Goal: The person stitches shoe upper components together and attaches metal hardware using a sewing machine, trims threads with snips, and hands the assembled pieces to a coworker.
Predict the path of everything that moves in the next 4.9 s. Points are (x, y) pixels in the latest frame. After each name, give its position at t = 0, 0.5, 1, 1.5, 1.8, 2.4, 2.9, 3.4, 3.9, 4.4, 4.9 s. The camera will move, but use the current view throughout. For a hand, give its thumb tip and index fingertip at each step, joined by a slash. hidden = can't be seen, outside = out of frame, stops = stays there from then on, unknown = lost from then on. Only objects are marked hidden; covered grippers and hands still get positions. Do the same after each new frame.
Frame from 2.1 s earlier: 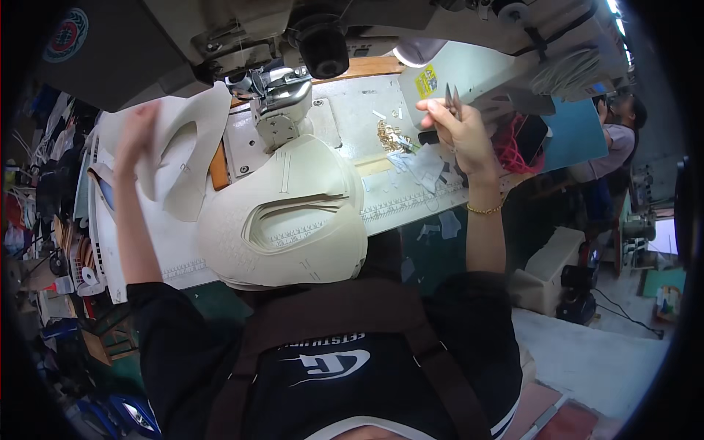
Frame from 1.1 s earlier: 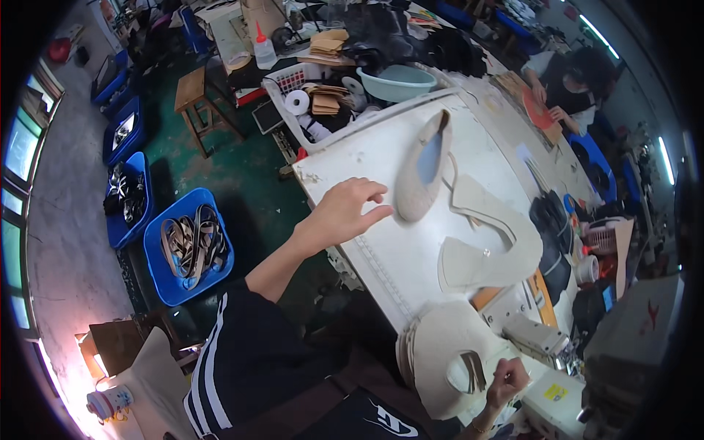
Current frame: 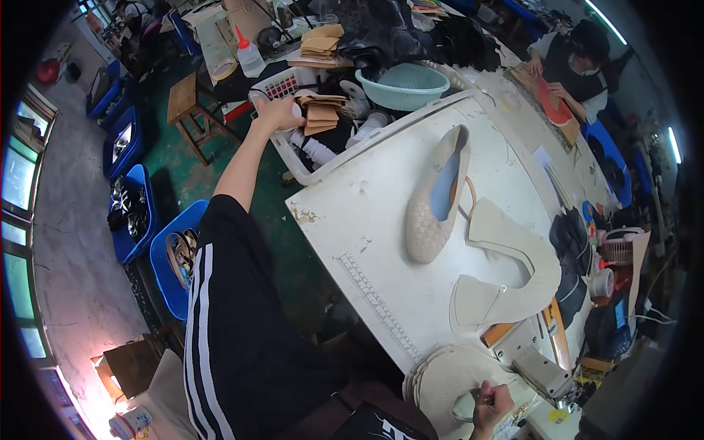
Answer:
metal thread snips: (487, 396) (489, 388) (484, 392) (483, 393) (482, 393) (491, 390) (495, 403) (501, 399) (506, 394) (503, 409) hidden
ridged, partly used white cord spool: (316, 150) (317, 151) (329, 102) (274, 77) (295, 87) (276, 84) (337, 145) hidden hidden hidden hidden
cream shoe upper: (451, 371) (451, 371) (451, 371) (451, 371) (451, 371) (451, 371) (451, 371) (451, 371) (483, 355) (477, 369) (511, 390)
left hand: (303, 123)/(289, 104) (294, 133)/(292, 127) (296, 105)/(291, 115) (279, 97)/(289, 103) (306, 109)/(297, 108) (290, 121)/(292, 134) (328, 142)/(316, 150) (315, 130)/(296, 133) (491, 373)/(497, 352) (492, 388)/(510, 372) (544, 402)/(536, 398)
right hand: (485, 383)/(488, 398) (486, 372)/(490, 387) (481, 378)/(488, 392) (487, 378)/(491, 393) (486, 377)/(490, 393) (486, 381)/(493, 394) (496, 388)/(499, 403) outside (499, 393)/(516, 389) (500, 403)/(511, 404) (553, 404)/(552, 405)

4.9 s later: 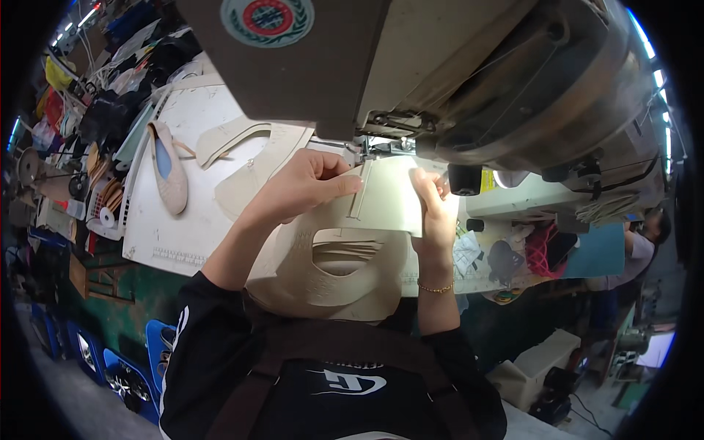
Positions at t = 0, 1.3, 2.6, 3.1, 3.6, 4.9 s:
metal thread snips: hidden hidden (455, 260) (447, 254) (480, 276) (455, 278)
cream shoe upper: (341, 214) (329, 243) (334, 213) stops
small gold metal ornament: hidden hidden hidden hidden (444, 214) (413, 269)
left hand: (360, 186)/(352, 193) (364, 164)/(355, 134) (408, 237)/(414, 234) (414, 228)/(416, 224) (434, 220)/(434, 216) (407, 273)/(417, 261)
right hand: (418, 176)/(418, 178) (430, 156)/(425, 152) (449, 256)/(452, 262) (442, 254)/(446, 257) (468, 261)/(470, 257) (421, 272)/(422, 272)

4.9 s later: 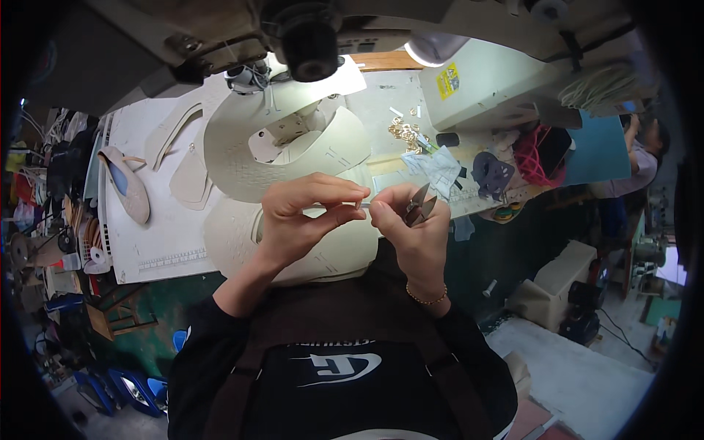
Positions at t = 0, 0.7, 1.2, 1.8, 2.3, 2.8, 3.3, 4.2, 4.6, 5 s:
metal thread snips: (419, 205) (395, 211) (385, 206) (357, 150) (333, 115) (330, 118) (329, 121) (324, 109) (327, 107) (347, 117)
cream shoe upper: (248, 170) (248, 170) (248, 170) (248, 170) (234, 180) (233, 191) (235, 190) (242, 204) (241, 198) (244, 191)
small gold metal ornament: (362, 205) (348, 204) (329, 200) (294, 140) (282, 108) (281, 113) (285, 116) (273, 101) (276, 96) (281, 99)
left hand: (358, 211)/(361, 194) (342, 209)/(344, 203) (322, 206)/(327, 204) (258, 140)/(247, 126) (267, 103)/(255, 101) (274, 99)/(268, 109) (277, 102)/(271, 104) (268, 100)/(268, 94) (266, 95)/(270, 89) (257, 94)/(265, 82)
right hand: (374, 205)/(376, 205) (353, 208)/(351, 193) (338, 205)/(335, 198) (302, 150)/(304, 147) (290, 112)/(287, 113) (286, 114)/(285, 114) (300, 109)/(293, 120) (280, 101)/(290, 123) (283, 97)/(294, 111) (307, 100)/(329, 110)

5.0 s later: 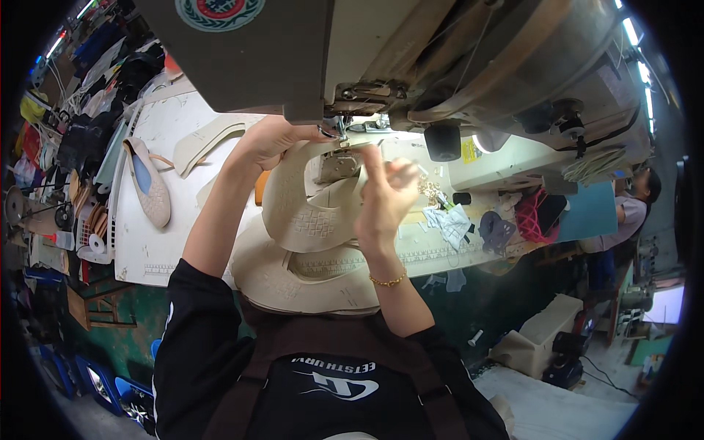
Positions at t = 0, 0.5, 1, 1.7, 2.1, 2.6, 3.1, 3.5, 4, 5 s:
metal thread snips: (401, 173) hidden hidden hidden (378, 181) (526, 187) (542, 194) (481, 202) (366, 216) (386, 153)
cream shoe upper: (297, 220) (306, 216) (301, 215) (324, 221) (342, 198) (359, 201) (359, 203) (361, 204) (347, 153) (316, 167)
left hand: (324, 134)/(330, 123) (328, 135)/(330, 123) (323, 122)/(326, 117) (321, 124)/(320, 117) (338, 130)/(341, 128) (335, 125)/(338, 124) (332, 129)/(336, 127) (332, 126)/(338, 126) (311, 122)/(324, 134) (338, 138)/(325, 136)
right hand: (371, 151)/(386, 164) (398, 133)/(401, 151) (392, 136)/(394, 143) (429, 164)/(437, 144) (378, 183)/(364, 136) (550, 179)/(554, 177) (548, 175)/(543, 184) (507, 177)/(503, 168) (377, 206)/(358, 166) (373, 160)/(363, 139)

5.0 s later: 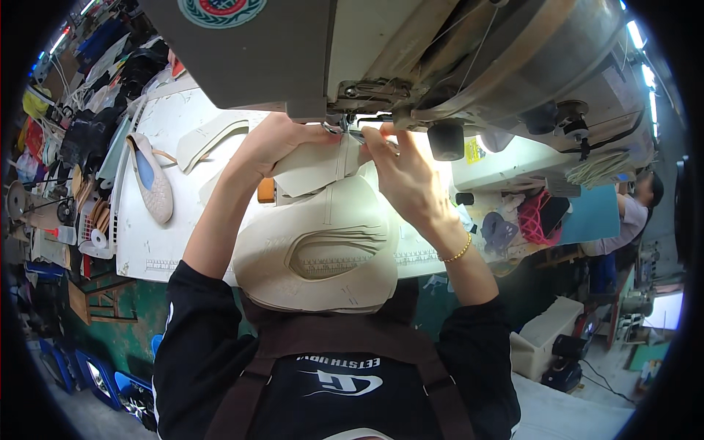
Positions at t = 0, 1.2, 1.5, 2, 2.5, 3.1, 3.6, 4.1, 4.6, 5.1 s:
metal thread snips: (389, 152) (414, 173) (408, 150) hidden hidden hidden hidden hidden (443, 156) (460, 165)
cream shoe upper: (319, 165) (328, 164) (330, 162) (324, 165) (326, 165) (313, 147) (313, 134) (175, 66) (271, 126) (268, 123)
left hand: (341, 137)/(329, 134) (351, 139)/(348, 130) (354, 139)/(355, 125) (339, 139)/(331, 133) (334, 139)/(329, 123) (327, 113)/(325, 103) (317, 83)/(326, 79) (187, 52)/(199, 45) (229, 182)/(231, 175) (232, 183)/(231, 176)
right hand: (377, 159)/(366, 138) (375, 170)/(424, 126) (397, 144)/(417, 127) (424, 135)/(430, 150) (423, 132)/(420, 138) (427, 112)/(425, 118) (444, 87)/(442, 88) (439, 88)/(434, 88) (444, 140)/(441, 146) (449, 157)/(443, 162)

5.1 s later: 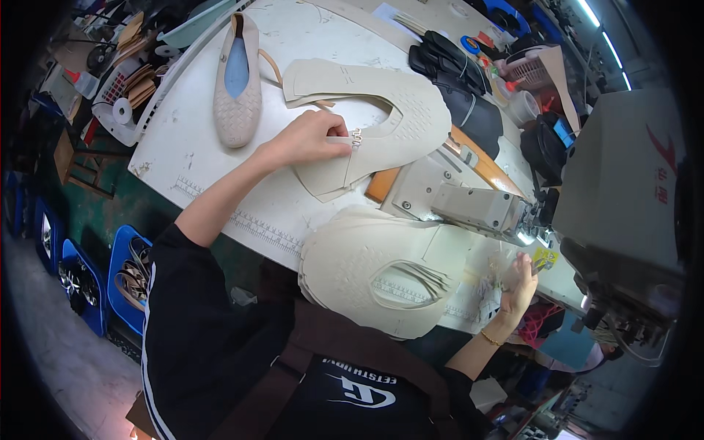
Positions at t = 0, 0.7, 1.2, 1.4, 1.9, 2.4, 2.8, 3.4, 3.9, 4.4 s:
metal thread snips: (532, 267) (345, 133) (170, 59) (163, 68) (162, 59) (144, 51) (166, 76) (171, 101) (214, 189) (191, 182)
ridged, partly used white cord spool: hidden (162, 103) (162, 103) (162, 103) (145, 93) (125, 107) (154, 105) stops
full white cord spool: hidden (169, 81) (169, 81) (169, 81) (169, 81) (169, 81) (176, 89) (131, 82) (188, 118) (154, 113)
cream shoe upper: (416, 119) (279, 158) stops
left hand: (342, 152)/(340, 142) (209, 154)/(192, 130) (205, 161)/(185, 136) (205, 163)/(185, 136) (205, 163)/(184, 137) (202, 162)/(181, 138) (201, 162)/(183, 138) (198, 156)/(169, 134) (195, 159)/(152, 131) (196, 153)/(140, 137)
right hand: (529, 256)/(522, 255) (451, 245)/(444, 243) (166, 63)/(166, 60) (169, 75)/(177, 66) (157, 75)/(156, 64) (137, 74)/(136, 65) (190, 88)/(192, 79) (172, 99)/(158, 98) (217, 161)/(211, 158) (194, 154)/(188, 149)

